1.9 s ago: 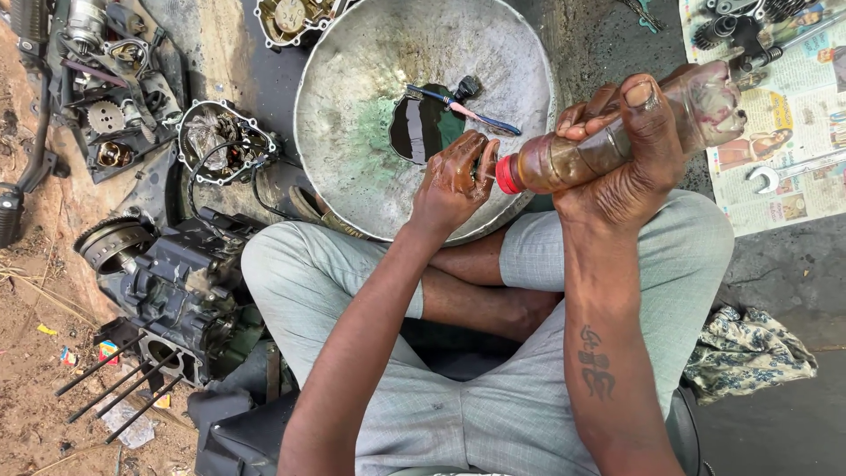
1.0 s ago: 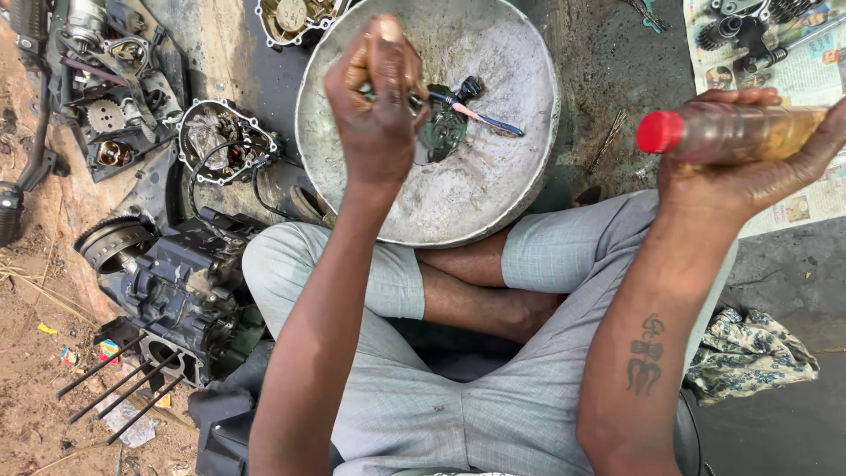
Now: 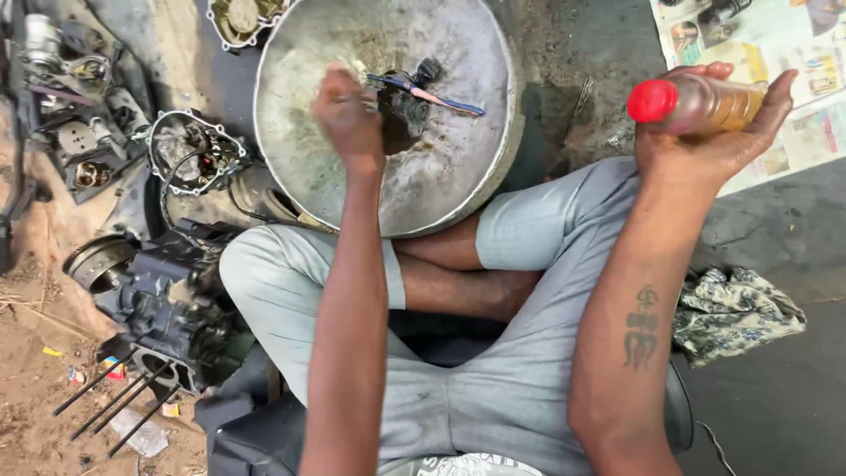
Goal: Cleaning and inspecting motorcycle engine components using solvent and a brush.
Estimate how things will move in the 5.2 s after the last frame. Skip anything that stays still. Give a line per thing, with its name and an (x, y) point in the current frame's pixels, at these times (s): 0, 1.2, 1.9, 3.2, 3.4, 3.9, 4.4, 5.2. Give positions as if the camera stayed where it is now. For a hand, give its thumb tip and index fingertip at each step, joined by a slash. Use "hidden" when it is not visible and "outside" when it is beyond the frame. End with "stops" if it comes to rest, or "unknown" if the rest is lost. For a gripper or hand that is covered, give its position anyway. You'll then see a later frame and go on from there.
plastic solvent bottle with red cap: (698, 104) (680, 130) (695, 147) (738, 175) (742, 172) (743, 169) (738, 169) (730, 169)
handful of metal bolts: hidden (313, 106) (314, 106) (693, 60) (698, 56) (681, 38) (690, 30) outside
left hand: (352, 77)/(363, 82) (281, 84)/(304, 103) (269, 77)/(293, 94) (676, 41)/(688, 43) (682, 31)/(694, 36) (655, 23)/(674, 20) (671, 10)/(669, 26) (734, 15)/(719, 7)
right hand: (791, 78)/(726, 66) (772, 116)/(714, 94) (779, 125)/(726, 96) (796, 167)/(764, 150) (798, 158)/(767, 142) (795, 150)/(767, 137) (789, 150)/(761, 136) (786, 159)/(759, 141)

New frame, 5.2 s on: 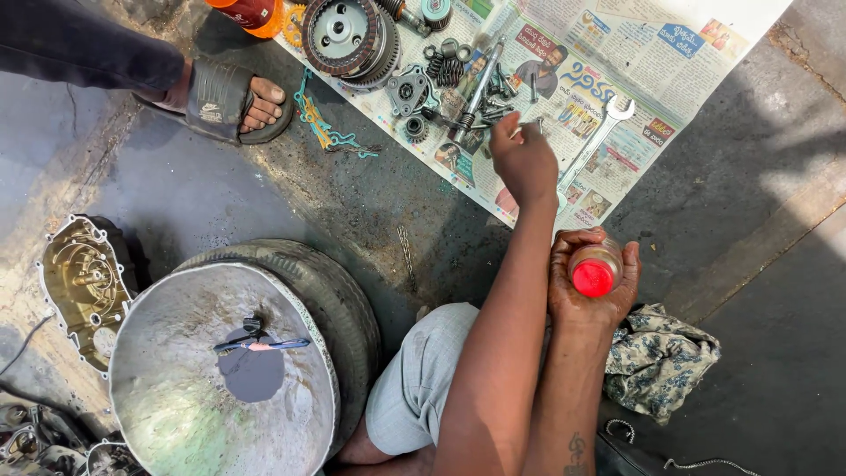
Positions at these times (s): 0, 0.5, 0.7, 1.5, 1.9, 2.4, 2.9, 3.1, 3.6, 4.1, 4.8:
plastic solvent bottle with red cap: (594, 270) (599, 272) (602, 270) (589, 268) (587, 268) (586, 265) (583, 250) (618, 231) (598, 221) (516, 239) (232, 470)
handful of metal bolts: (501, 103) (501, 103) (507, 101) (506, 103) (510, 102) (520, 97) (511, 105) stops
small black engine part: (252, 325) (252, 325) (252, 325) (252, 325) (252, 325) (252, 325) (252, 325) (252, 325) (269, 308) (249, 333) (265, 325)
left hand: (522, 126)/(512, 116) (553, 139)/(543, 122) (540, 132)/(534, 120) (508, 147)/(508, 130) (507, 143)/(504, 134) (517, 109)/(506, 97) (486, 120)/(489, 103) (340, 252)/(342, 227) (264, 345)/(239, 326) (222, 353)/(230, 342) (221, 360)/(231, 342)
right hand: (640, 243)/(606, 234) (640, 244)/(608, 235) (642, 243)/(609, 232) (632, 233)/(598, 228) (630, 233)/(594, 223) (630, 231)/(595, 221) (629, 236)/(584, 219) (653, 225)/(602, 204) (651, 215)/(593, 199) (565, 232)/(525, 210) outside/(223, 430)

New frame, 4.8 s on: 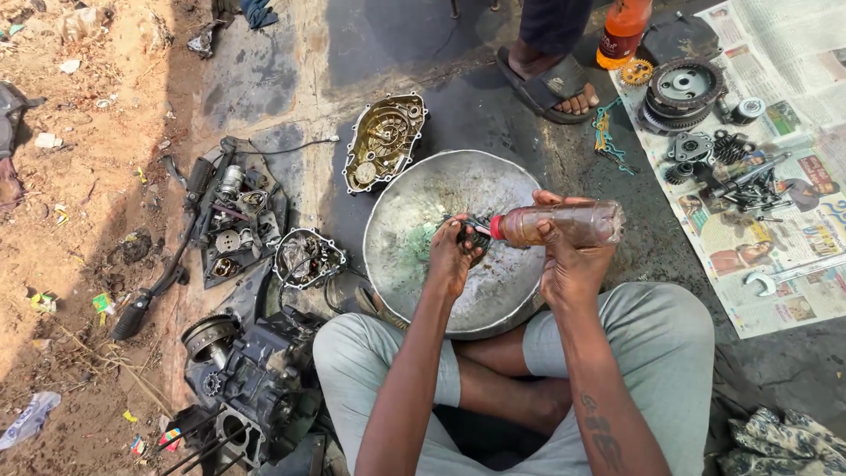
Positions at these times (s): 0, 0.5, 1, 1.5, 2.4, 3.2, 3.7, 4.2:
plastic solvent bottle with red cap: (560, 226) (556, 229) (553, 229) (551, 228) (563, 236) (565, 237) (579, 233) (689, 242)
small black engine part: (471, 231) (473, 228) (462, 225) (470, 227) (470, 211) (471, 197) (497, 240) (437, 233)
left hand: (456, 222)/(465, 217) (459, 214)/(471, 214) (450, 217)/(461, 218) (469, 217)/(481, 205) (481, 210)/(475, 199) (480, 207)/(471, 194) (485, 241)/(482, 221) (434, 256)/(439, 228)
right hand: (540, 227)/(572, 203) (529, 230)/(563, 202) (530, 229)/(560, 202) (529, 230)/(560, 204) (537, 235)/(573, 209) (543, 229)/(586, 209) (579, 223)/(598, 210) (740, 237)/(725, 227)

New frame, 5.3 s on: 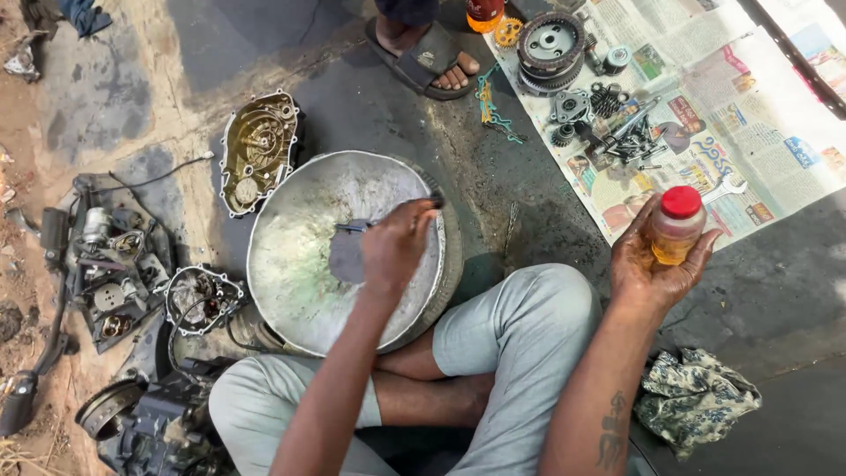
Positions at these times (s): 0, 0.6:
plastic solvent bottle with red cap: (675, 225) (688, 249)
small black engine part: (434, 201) (597, 142)
left hand: (431, 214)/(425, 208) (617, 149)/(592, 135)
right hand: (723, 231)/(690, 205) (738, 250)/(706, 224)

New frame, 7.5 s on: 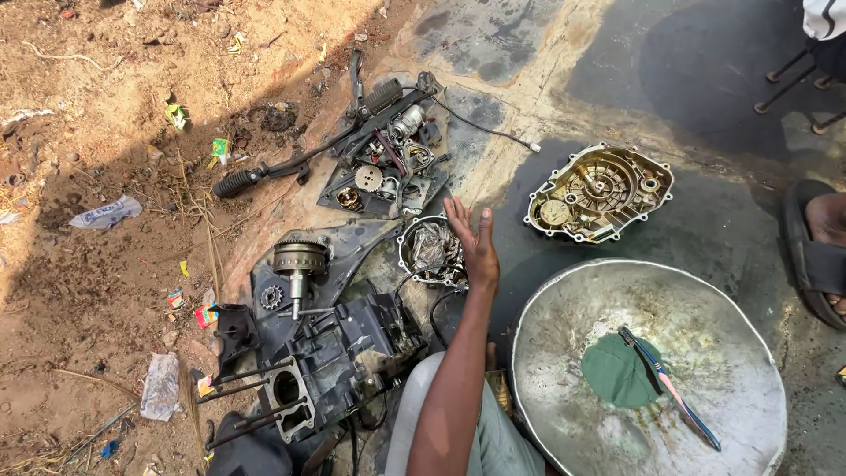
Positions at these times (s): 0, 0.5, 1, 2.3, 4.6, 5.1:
engine side cover with golden oily interior: (599, 193) (599, 193) (599, 193) (599, 193) (696, 288) (759, 412)
left hand: (489, 210)/(447, 197) (464, 210)/(479, 199) (442, 212)/(460, 195) (531, 224)/(533, 226) (625, 308)/(608, 287) (702, 366)/(667, 353)

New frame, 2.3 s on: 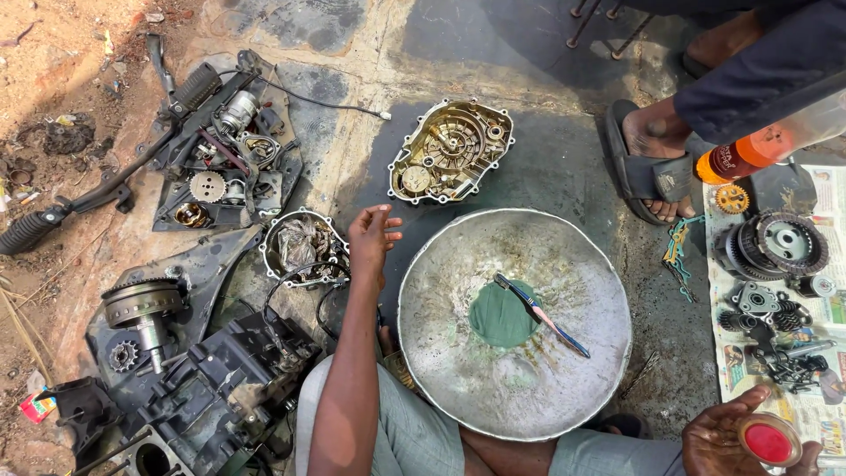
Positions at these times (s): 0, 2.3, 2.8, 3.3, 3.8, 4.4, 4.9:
plastic solvent bottle with red cap: (769, 440) (747, 405) outside outside outside outside outside
engine side cover with golden oily interior: (451, 151) (536, 259) (645, 393) (682, 443) (687, 451) (663, 424) (633, 413)
left hand: (384, 209)/(389, 210) (470, 281)/(453, 262) (538, 322)/(513, 313) (592, 326)/(543, 318) (603, 332)/(561, 319) (548, 311)/(518, 296) (525, 306)/(497, 296)
right hand: (823, 439)/(760, 389) (781, 425)/(761, 384) outside/(835, 469) outside outside outside outside

